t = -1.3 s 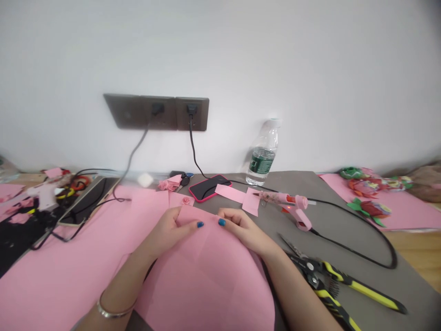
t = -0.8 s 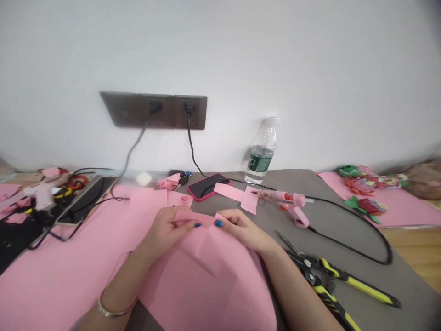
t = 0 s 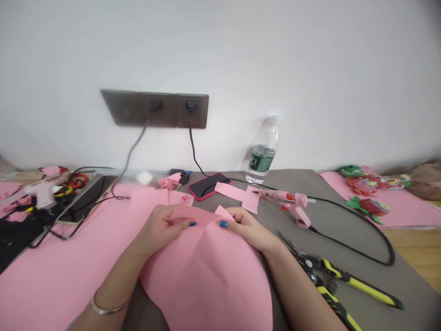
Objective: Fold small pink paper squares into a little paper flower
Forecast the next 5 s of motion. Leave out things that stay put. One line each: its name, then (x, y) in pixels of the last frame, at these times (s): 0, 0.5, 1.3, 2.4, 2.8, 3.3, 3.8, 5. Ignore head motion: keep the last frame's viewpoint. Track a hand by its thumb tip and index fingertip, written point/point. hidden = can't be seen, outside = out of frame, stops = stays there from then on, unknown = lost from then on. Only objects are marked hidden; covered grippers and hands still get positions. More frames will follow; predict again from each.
pink paper sheet: (208, 271) (213, 230) (208, 231) (204, 209) (206, 213) (208, 215) (216, 214) (217, 211)
pink paper strip: hidden hidden hidden hidden hidden hidden (168, 201) (164, 185)
left hand: (193, 218)/(192, 225) (172, 192)/(171, 198) (169, 198)/(173, 198) (182, 197)/(182, 198) (176, 195)/(178, 199) (175, 200)/(179, 201) (171, 200)/(173, 206) (170, 193)/(167, 193)

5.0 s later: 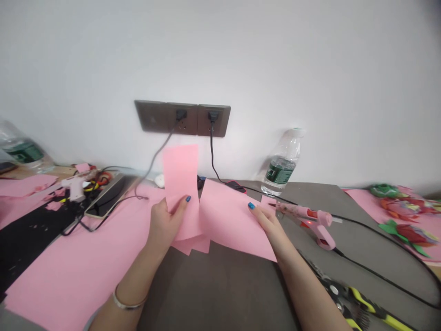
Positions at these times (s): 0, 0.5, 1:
pink paper sheet: (233, 219) (224, 226) (224, 224)
left hand: (188, 197)/(185, 196) (191, 207)/(195, 208) (189, 210)/(193, 215)

